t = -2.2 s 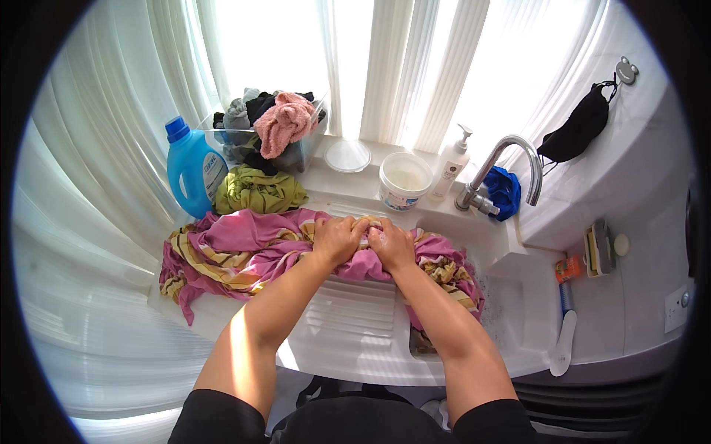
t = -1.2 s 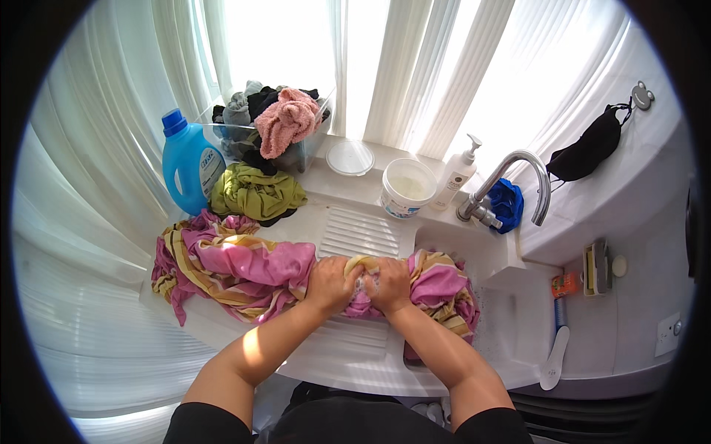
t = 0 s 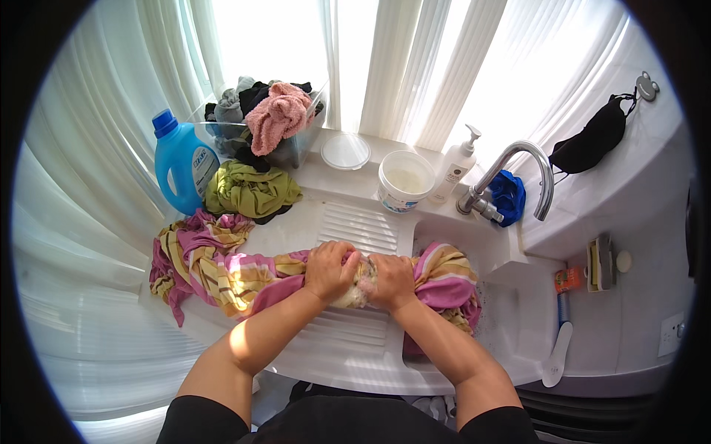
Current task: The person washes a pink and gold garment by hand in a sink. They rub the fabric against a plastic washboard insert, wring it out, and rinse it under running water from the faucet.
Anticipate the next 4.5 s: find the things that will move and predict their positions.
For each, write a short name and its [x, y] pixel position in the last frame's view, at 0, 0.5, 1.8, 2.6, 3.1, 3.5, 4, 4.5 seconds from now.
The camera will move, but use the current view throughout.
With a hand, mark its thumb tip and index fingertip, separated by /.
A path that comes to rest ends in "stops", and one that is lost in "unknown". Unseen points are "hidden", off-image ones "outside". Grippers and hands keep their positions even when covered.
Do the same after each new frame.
pink and gold striped garment: [342, 282] [342, 305] [342, 277] [339, 270] [345, 266] [342, 325] [342, 328] [340, 298]
left hand: [359, 262]/[352, 253] [352, 313]/[338, 309] [358, 255]/[348, 252] [368, 245]/[352, 246] [357, 227]/[347, 230] [357, 332]/[349, 307] [357, 336]/[349, 320] [370, 298]/[359, 271]
right hand: [361, 277]/[372, 265] [360, 321]/[370, 317] [363, 262]/[371, 255] [356, 267]/[372, 257] [367, 242]/[377, 231] [350, 338]/[358, 307] [363, 335]/[368, 313] [361, 308]/[368, 280]

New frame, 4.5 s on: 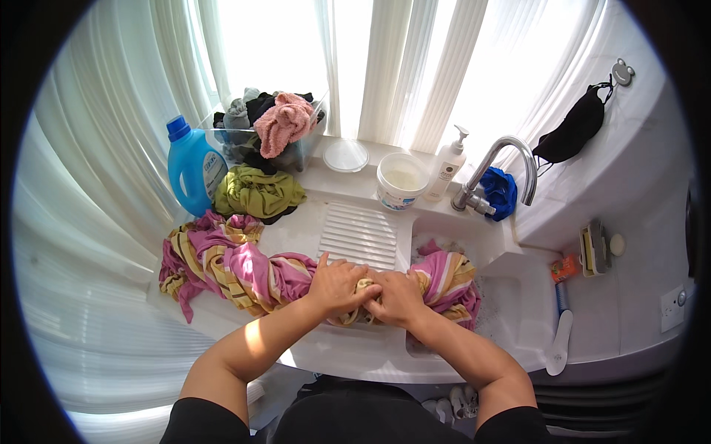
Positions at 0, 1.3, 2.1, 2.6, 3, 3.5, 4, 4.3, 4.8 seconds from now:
pink and gold striped garment: [347, 294] [347, 262] [346, 242] [348, 264] [346, 250] [344, 304] [345, 320] [341, 259] [347, 268]
left hand: [375, 292]/[364, 268] [331, 279]/[329, 244] [346, 253]/[324, 224] [320, 262]/[339, 246] [352, 219]/[340, 200] [355, 303]/[348, 302] [359, 342]/[356, 317] [355, 231]/[345, 235] [361, 245]/[354, 238]
right hand: [367, 303]/[373, 277] [402, 287]/[405, 248] [407, 234]/[423, 231] [397, 270]/[399, 238] [383, 221]/[386, 225] [355, 309]/[365, 304] [359, 339]/[366, 314] [361, 246]/[371, 243] [369, 250]/[378, 245]

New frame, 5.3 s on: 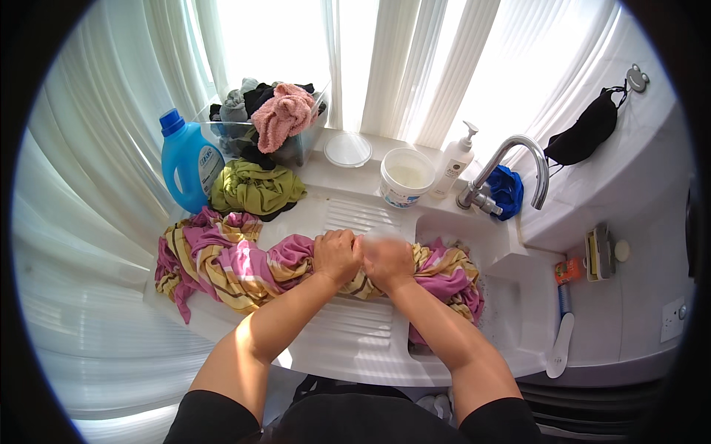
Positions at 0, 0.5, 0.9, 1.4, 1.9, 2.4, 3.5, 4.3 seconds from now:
pink and gold striped garment: [347, 272] [345, 298] [347, 307] [351, 287] [348, 268] [350, 258] [360, 265] [400, 284]
left hand: [362, 244]/[352, 244] [363, 285]/[351, 285] [368, 320]/[357, 305] [368, 292]/[357, 273] [365, 245]/[357, 245] [372, 223]/[366, 225] [333, 283]/[329, 245] [478, 303]/[480, 278]
right hand: [362, 258]/[371, 252] [356, 298]/[365, 285] [362, 332]/[368, 301] [365, 302]/[377, 283] [365, 259]/[376, 251] [375, 240]/[382, 237] [407, 304]/[431, 293] [495, 307]/[514, 299]

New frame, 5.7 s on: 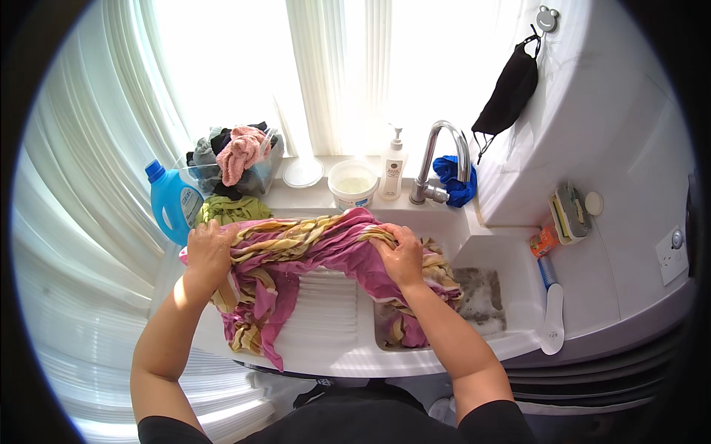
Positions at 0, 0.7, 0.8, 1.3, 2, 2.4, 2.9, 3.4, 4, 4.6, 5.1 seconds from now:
pink and gold striped garment: [317, 242] [301, 267] [299, 267] [302, 284] [315, 303] [316, 288] [316, 291] [313, 270] stops
left hand: [227, 247]/[237, 233] [248, 317]/[255, 303] [245, 315]/[248, 302] [302, 284]/[293, 269] [330, 316]/[314, 300] [325, 284]/[314, 270] [329, 269]/[312, 270] [311, 230]/[291, 226] [311, 245]/[290, 248] [313, 245]/[302, 247] [311, 239]/[305, 241]
right hand: [373, 242]/[381, 230] [320, 239]/[341, 232] [319, 240]/[340, 233] [317, 287]/[324, 255] [333, 332]/[332, 295] [325, 302]/[328, 274] [322, 283]/[332, 264] [324, 264]/[330, 251] [317, 267]/[314, 239] [312, 270]/[321, 249] [317, 246]/[328, 232]

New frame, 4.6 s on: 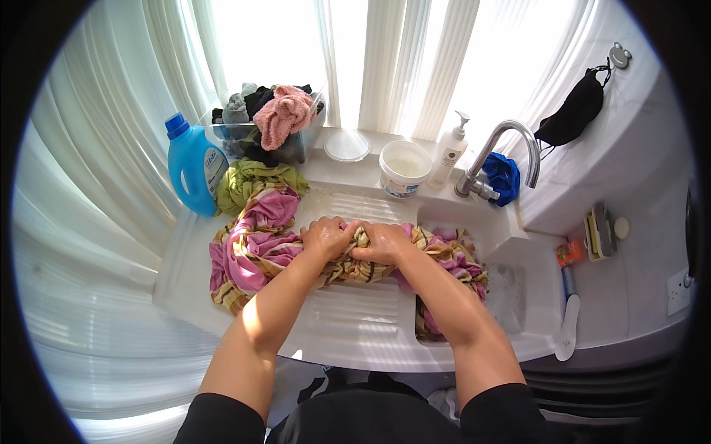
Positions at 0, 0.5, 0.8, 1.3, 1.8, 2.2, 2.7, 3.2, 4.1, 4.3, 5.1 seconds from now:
pink and gold striped garment: [351, 255] [354, 260] [356, 314] [360, 285] [352, 255] [359, 264] [356, 297] [360, 313] [352, 249] [358, 298] [357, 289]
left hand: [353, 227]/[339, 228] [355, 221]/[347, 222] [360, 335]/[349, 314] [363, 293]/[358, 268] [363, 236]/[353, 223] [360, 235]/[347, 234] [366, 302]/[357, 284] [360, 332]/[350, 307] [360, 224]/[347, 234] [366, 313]/[358, 289] [370, 293]/[356, 278]
right hand: [354, 255]/[361, 232] [361, 229]/[374, 216] [378, 330]/[367, 305] [387, 309]/[370, 265] [373, 255]/[393, 243] [367, 242]/[384, 239] [367, 306]/[371, 285] [373, 329]/[388, 313] [360, 239]/[377, 227] [370, 325]/[377, 280] [358, 307]/[373, 276]

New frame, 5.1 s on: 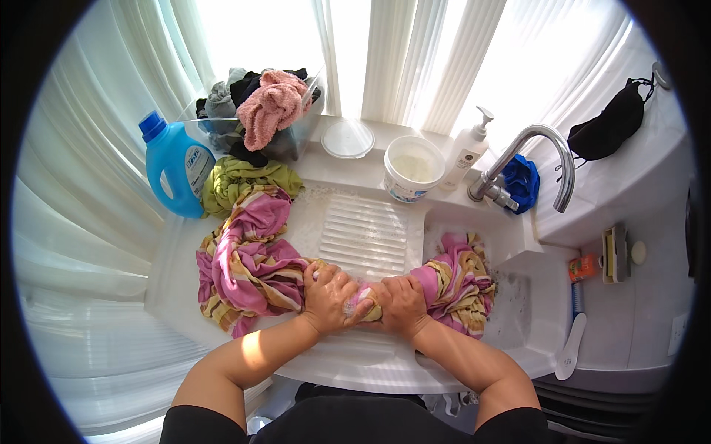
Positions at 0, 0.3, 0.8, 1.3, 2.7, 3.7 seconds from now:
pink and gold striped garment: [355, 301] [358, 285] [350, 294] [363, 275] [423, 280] [356, 240]
left hand: [369, 306]/[355, 288] [361, 266]/[349, 268] [312, 289]/[293, 240] [319, 285]/[330, 227] [499, 304]/[499, 287] [268, 216]/[279, 184]
right hand: [356, 319]/[373, 287] [355, 293]/[377, 274] [492, 273]/[479, 263] [439, 285]/[466, 238] [496, 312]/[503, 303] [421, 258]/[415, 237]

